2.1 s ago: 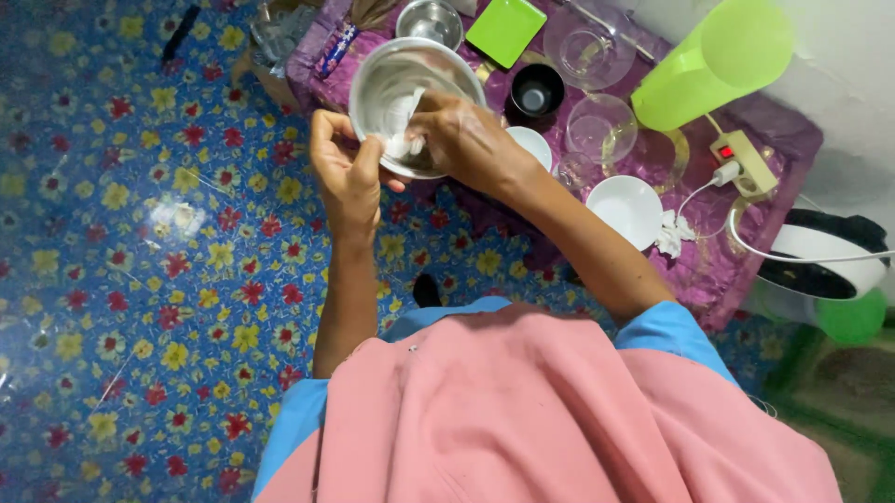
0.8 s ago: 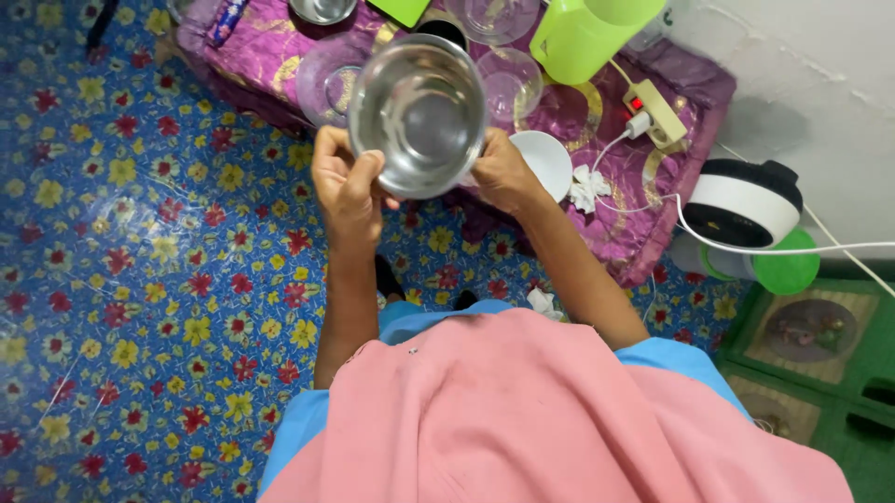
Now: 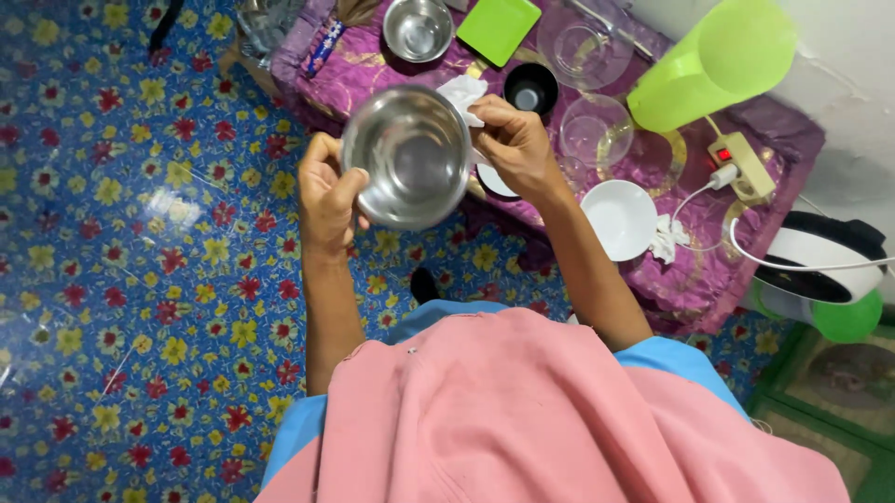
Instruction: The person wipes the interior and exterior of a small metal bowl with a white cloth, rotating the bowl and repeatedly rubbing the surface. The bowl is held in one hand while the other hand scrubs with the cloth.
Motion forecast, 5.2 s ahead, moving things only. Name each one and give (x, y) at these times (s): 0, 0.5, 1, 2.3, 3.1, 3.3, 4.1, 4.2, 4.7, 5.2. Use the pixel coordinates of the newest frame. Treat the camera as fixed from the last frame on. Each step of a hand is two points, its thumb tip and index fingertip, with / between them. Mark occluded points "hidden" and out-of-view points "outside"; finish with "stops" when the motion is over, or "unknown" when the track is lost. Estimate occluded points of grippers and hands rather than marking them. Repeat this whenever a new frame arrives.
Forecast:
stainless steel bowl: (406, 156) (371, 150) (335, 98) (391, 137) (331, 152) (327, 152) (377, 160) (372, 158) (379, 171) (380, 154)
white wiping cloth: (461, 98) (425, 86) (447, 54) (328, 64) (304, 150) (334, 171) (364, 178) (362, 166) (372, 110) (348, 157)
left hand: (364, 172)/(350, 167) (326, 169)/(315, 165) (303, 143)/(287, 150) (356, 158)/(338, 160) (299, 180)/(285, 183) (288, 187)/(275, 188) (344, 185)/(325, 192) (342, 185)/(323, 193) (346, 190)/(334, 192) (349, 180)/(329, 186)
right hand: (460, 131)/(456, 134) (426, 123)/(417, 115) (440, 80)/(439, 61) (350, 84)/(331, 81) (334, 173)/(316, 168) (351, 174)/(346, 175) (391, 195)/(377, 196) (383, 170)/(374, 170) (392, 111)/(376, 98) (369, 160)/(360, 170)

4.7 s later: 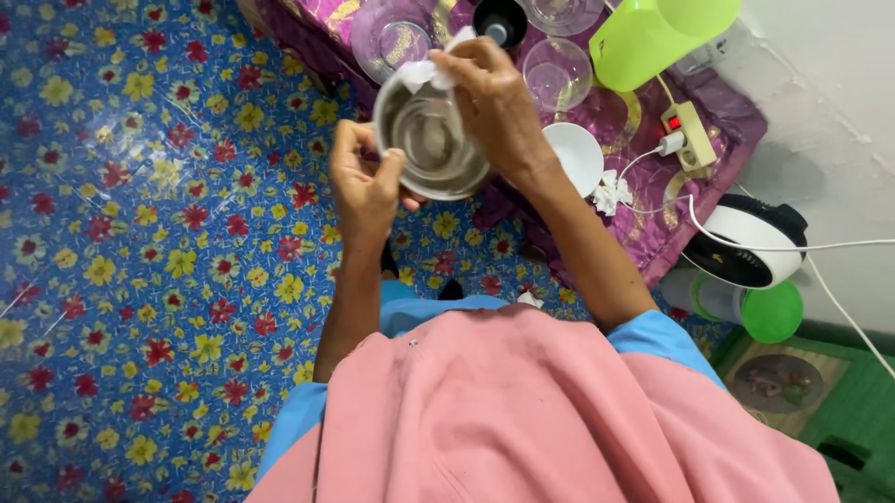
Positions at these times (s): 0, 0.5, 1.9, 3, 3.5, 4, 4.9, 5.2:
stainless steel bowl: (435, 136) (438, 117) (417, 125) (397, 82) (388, 91) (346, 97) (453, 110) (465, 110)
white wiping cloth: (431, 68) (398, 116) (362, 47) (360, 82) (305, 101) (362, 119) (422, 66) (499, 75)
left hand: (397, 150)/(384, 151) (400, 140)/(377, 144) (371, 151)/(351, 148) (353, 121)/(339, 125) (339, 126)/(327, 120) (306, 126)/(284, 133) (411, 132)/(386, 134) (424, 130)/(402, 134)
right hand: (452, 73)/(438, 56) (419, 122)/(409, 132) (393, 71)/(359, 53) (372, 111)/(362, 100) (345, 103)/(314, 89) (390, 114)/(374, 133) (434, 81)/(403, 61) (511, 95)/(500, 71)

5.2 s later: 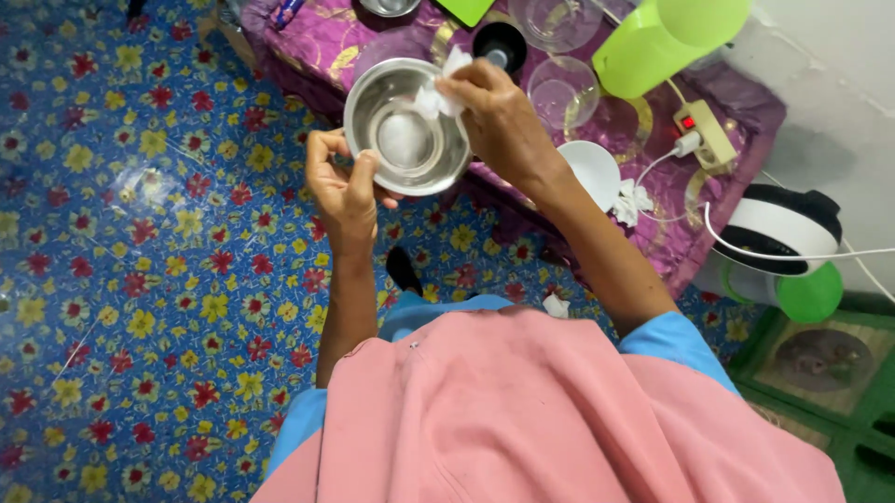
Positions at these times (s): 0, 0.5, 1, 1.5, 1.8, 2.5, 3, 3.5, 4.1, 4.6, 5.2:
stainless steel bowl: (408, 127) (470, 162) (427, 136) (402, 149) (365, 148) (348, 115) (353, 138) (246, 70) (341, 138) (308, 129) (366, 145)
white wiping cloth: (441, 88) (448, 103) (418, 161) (459, 74) (423, 78) (410, 40) (355, 21) (306, 102) (275, 50) (279, 133) (363, 121)
left hand: (370, 152)/(351, 159) (431, 168)/(414, 171) (382, 158)/(367, 164) (357, 173)/(341, 175) (320, 171)/(302, 175) (308, 149)/(292, 155) (305, 150)/(287, 149) (219, 121)/(204, 126) (291, 146)/(280, 162) (268, 164)/(255, 164) (318, 168)/(307, 172)
right hand: (456, 105)/(441, 84) (459, 130)/(458, 94) (444, 172)/(432, 178) (450, 111)/(444, 102) (424, 114)/(414, 106) (406, 76)/(398, 71) (367, 56)/(355, 57) (344, 115)/(308, 105) (314, 102)/(286, 74) (308, 154)/(281, 157) (380, 133)/(367, 136)

